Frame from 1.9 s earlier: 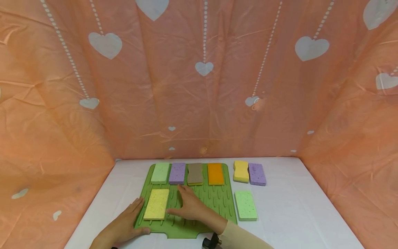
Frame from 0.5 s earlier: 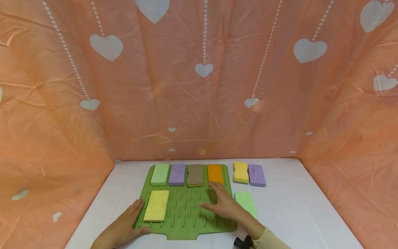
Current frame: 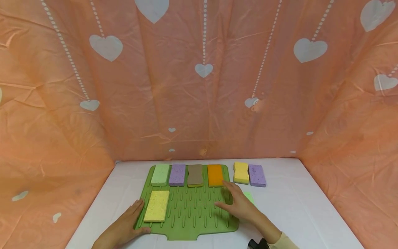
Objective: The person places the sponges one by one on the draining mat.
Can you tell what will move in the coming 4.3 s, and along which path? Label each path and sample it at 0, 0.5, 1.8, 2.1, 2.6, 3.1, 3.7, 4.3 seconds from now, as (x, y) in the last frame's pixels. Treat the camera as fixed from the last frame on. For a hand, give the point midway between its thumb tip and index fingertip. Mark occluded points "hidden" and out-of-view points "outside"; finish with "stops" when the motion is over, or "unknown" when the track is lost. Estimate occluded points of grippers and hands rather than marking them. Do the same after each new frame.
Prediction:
light green speckled sponge: (249, 198) (249, 198) (249, 198) (249, 198) (246, 206) (247, 203) (235, 202) (223, 205)
right hand: (217, 192) (229, 193) (246, 205) (246, 206) (246, 207) (247, 203) (236, 202) (222, 204)

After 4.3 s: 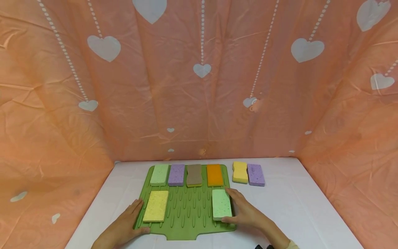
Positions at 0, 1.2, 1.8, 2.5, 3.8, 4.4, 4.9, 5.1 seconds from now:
light green speckled sponge: (221, 204) (199, 203) (187, 205) (179, 204) stops
right hand: (221, 203) (199, 203) (187, 204) (179, 203) (179, 203) (187, 202) (194, 201) (198, 200)

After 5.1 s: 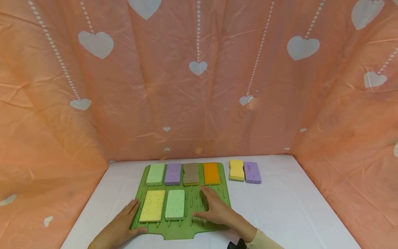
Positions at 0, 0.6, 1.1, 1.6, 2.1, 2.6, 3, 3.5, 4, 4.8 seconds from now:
right hand: (195, 199) (204, 196) (212, 194) (223, 191) (235, 184) (242, 180) (245, 176) (247, 173) (250, 172) (250, 173)

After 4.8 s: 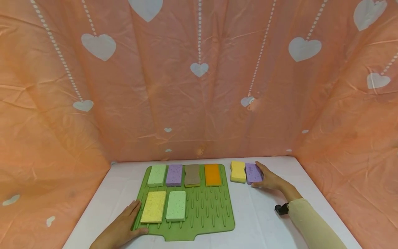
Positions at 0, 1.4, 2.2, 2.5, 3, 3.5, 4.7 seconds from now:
purple speckled sponge: (254, 174) (254, 177) (238, 183) (232, 186) (220, 194) (211, 199) (199, 202)
right hand: (252, 174) (252, 177) (238, 183) (230, 186) (218, 194) (209, 199) (196, 203)

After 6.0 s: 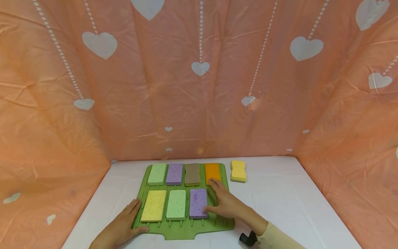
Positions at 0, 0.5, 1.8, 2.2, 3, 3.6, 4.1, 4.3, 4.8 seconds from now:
yellow sponge with curved sides: (238, 171) (238, 171) (238, 171) (238, 171) (238, 171) (238, 172) (236, 175) (235, 177) (232, 183)
right hand: (203, 194) (217, 184) (234, 170) (236, 170) (237, 171) (237, 172) (236, 174) (234, 176) (231, 183)

